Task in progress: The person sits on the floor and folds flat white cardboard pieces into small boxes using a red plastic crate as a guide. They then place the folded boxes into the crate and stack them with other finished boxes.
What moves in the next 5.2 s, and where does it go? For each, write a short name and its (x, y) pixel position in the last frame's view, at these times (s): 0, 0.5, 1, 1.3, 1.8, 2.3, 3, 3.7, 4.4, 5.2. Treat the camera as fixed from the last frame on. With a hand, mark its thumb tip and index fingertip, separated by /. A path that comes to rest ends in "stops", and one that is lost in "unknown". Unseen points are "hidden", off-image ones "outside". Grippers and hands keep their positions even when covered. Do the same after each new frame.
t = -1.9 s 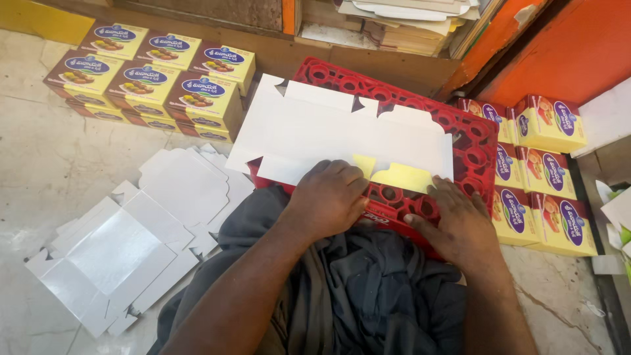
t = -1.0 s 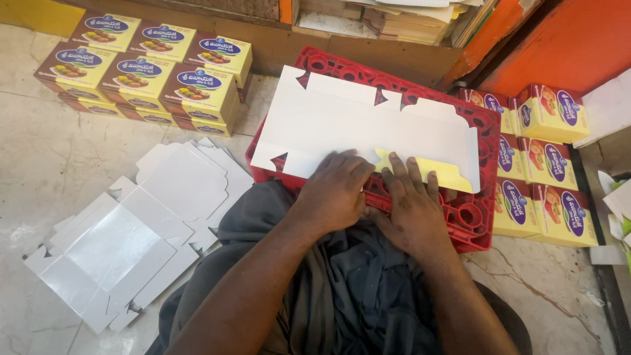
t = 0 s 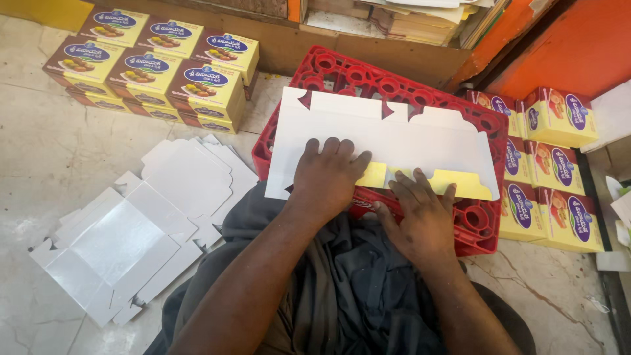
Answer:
white cardboard box blank with yellow and red flaps: (383, 148) (393, 155) (428, 159) (429, 156) (428, 155) (428, 153) (431, 150) (439, 152) stops
left hand: (353, 174)/(364, 154) (367, 176)/(368, 144) (350, 166)/(345, 140) (397, 216)/(381, 175) (370, 198)/(352, 171) (368, 210)/(359, 172) (376, 217)/(364, 166) (340, 193)/(350, 177) (344, 184)/(340, 172) (358, 193)/(353, 192)
right hand: (378, 207)/(394, 184) (353, 218)/(373, 176) (373, 212)/(398, 178) (388, 216)/(402, 176) (374, 214)/(404, 176) (346, 227)/(368, 169) (359, 218)/(380, 166) (359, 216)/(379, 166) (360, 216)/(380, 171) (368, 216)/(388, 179)

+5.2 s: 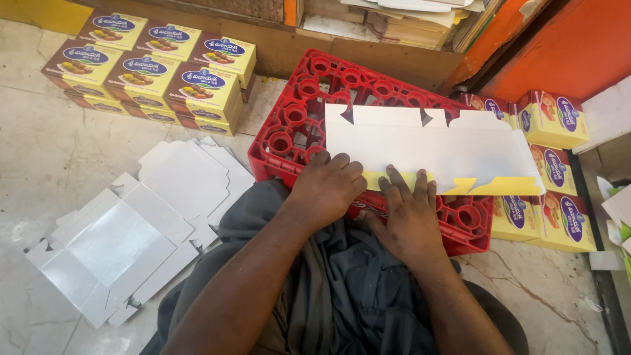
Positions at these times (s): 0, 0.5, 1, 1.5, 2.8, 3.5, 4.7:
white cardboard box blank with yellow and red flaps: (432, 152) (439, 153) (440, 153) (413, 154) (430, 164) (439, 175) (438, 173)
left hand: (355, 192)/(350, 191) (343, 185)/(337, 178) (354, 184)/(335, 176) (362, 194)/(353, 171) (390, 205)/(383, 172) (376, 205)/(366, 166) (364, 179)/(331, 131)
right hand: (366, 215)/(385, 179) (368, 213)/(389, 175) (370, 212)/(391, 175) (400, 198)/(413, 190) (406, 204)/(421, 184) (377, 222)/(393, 186) (378, 226)/(388, 203)

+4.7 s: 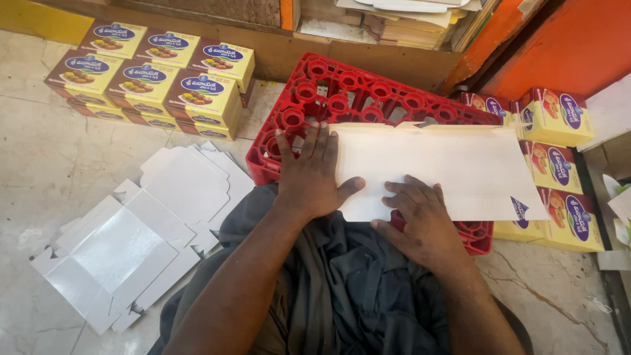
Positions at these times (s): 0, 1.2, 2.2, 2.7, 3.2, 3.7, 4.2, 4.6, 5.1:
white cardboard box blank with yellow and red flaps: (436, 174) (435, 174) (445, 172) (446, 177) (436, 192) (405, 185) (412, 178) (420, 185) (419, 174)
red plastic crate: (380, 151) (380, 151) (380, 151) (381, 161) (374, 174) (360, 156) (362, 150) (373, 161) (374, 157)
left hand: (362, 181)/(328, 134) (366, 194)/(334, 143) (322, 174)/(304, 145) (320, 196)/(301, 147) (316, 213)/(297, 173) (311, 203)/(300, 175) (326, 188)/(300, 168) (341, 190)/(329, 186) (334, 223)/(327, 196)
right hand: (377, 228)/(387, 204) (375, 225)/(388, 201) (381, 211)/(394, 185) (384, 214)/(393, 194) (379, 228)/(384, 202) (374, 235)/(372, 208) (367, 229)/(375, 197) (366, 228)/(372, 203) (368, 222)/(374, 198)

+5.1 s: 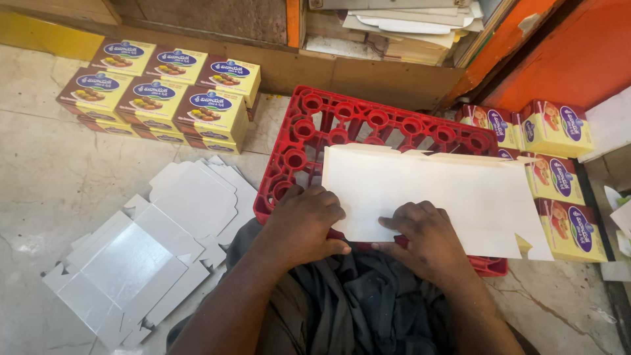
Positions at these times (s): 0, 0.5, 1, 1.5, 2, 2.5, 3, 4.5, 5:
white cardboard box blank with yellow and red flaps: (432, 199) (431, 202) (432, 202) (434, 204) (432, 199) (433, 202) (436, 208) (426, 203) (413, 198)
left hand: (345, 251)/(337, 222) (342, 208)/(342, 205) (344, 205)/(340, 201) (346, 207)/(330, 174) (340, 204)/(331, 173) (340, 206)/(334, 172) (339, 204)/(327, 167) (325, 200)/(324, 168) (364, 233)/(369, 212)
right hand: (379, 248)/(384, 222) (379, 211)/(392, 196) (351, 244)/(372, 204) (353, 252)/(357, 207) (380, 250)/(393, 203) (330, 263)/(352, 203) (371, 263)/(381, 210) (370, 253)/(382, 204) (400, 248)/(404, 213)

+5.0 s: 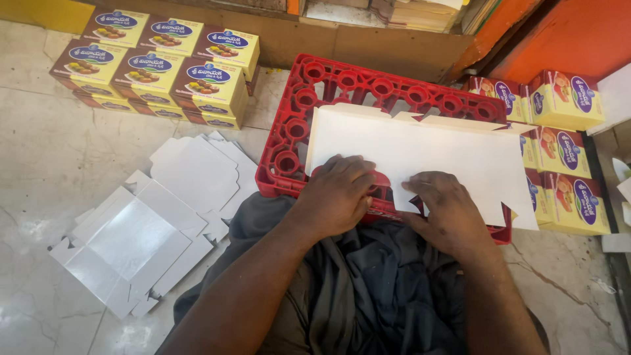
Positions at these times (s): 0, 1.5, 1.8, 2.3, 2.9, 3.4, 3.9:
white cardboard box blank with yellow and red flaps: (416, 165) (412, 159) (412, 159) (412, 159) (395, 155) (390, 151) (389, 146)
left hand: (367, 200)/(372, 179) (370, 208)/(369, 183) (382, 219)/(376, 184) (393, 234)/(389, 178) (390, 227)/(392, 183) (384, 218)/(380, 182) (383, 225)/(379, 183)
right hand: (403, 216)/(408, 181) (398, 223)/(401, 178) (391, 222)/(400, 183) (392, 222)/(399, 185) (397, 219)/(404, 173) (437, 201)/(433, 192) (432, 171)/(437, 158)

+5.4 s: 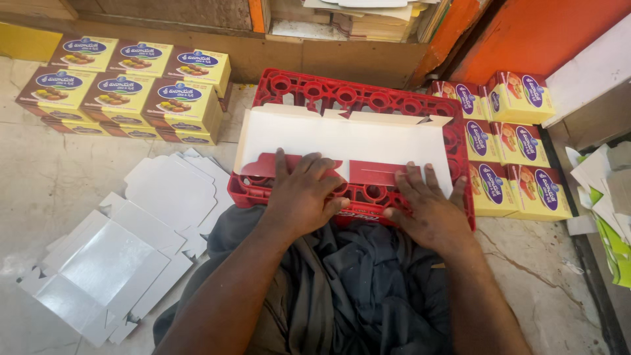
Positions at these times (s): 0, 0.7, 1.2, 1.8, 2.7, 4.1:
white cardboard box blank with yellow and red flaps: (343, 147) (330, 145) (333, 145) (312, 147) (308, 147) (323, 143)
left hand: (346, 208)/(336, 184) (358, 217)/(351, 173) (354, 218)/(348, 177) (366, 223)/(365, 181) (368, 229)/(362, 182) (347, 182)/(333, 166)
right hand: (387, 213)/(403, 175) (358, 226)/(371, 177) (381, 224)/(390, 176) (374, 223)/(386, 174) (397, 196)/(404, 180) (363, 217)/(381, 199)

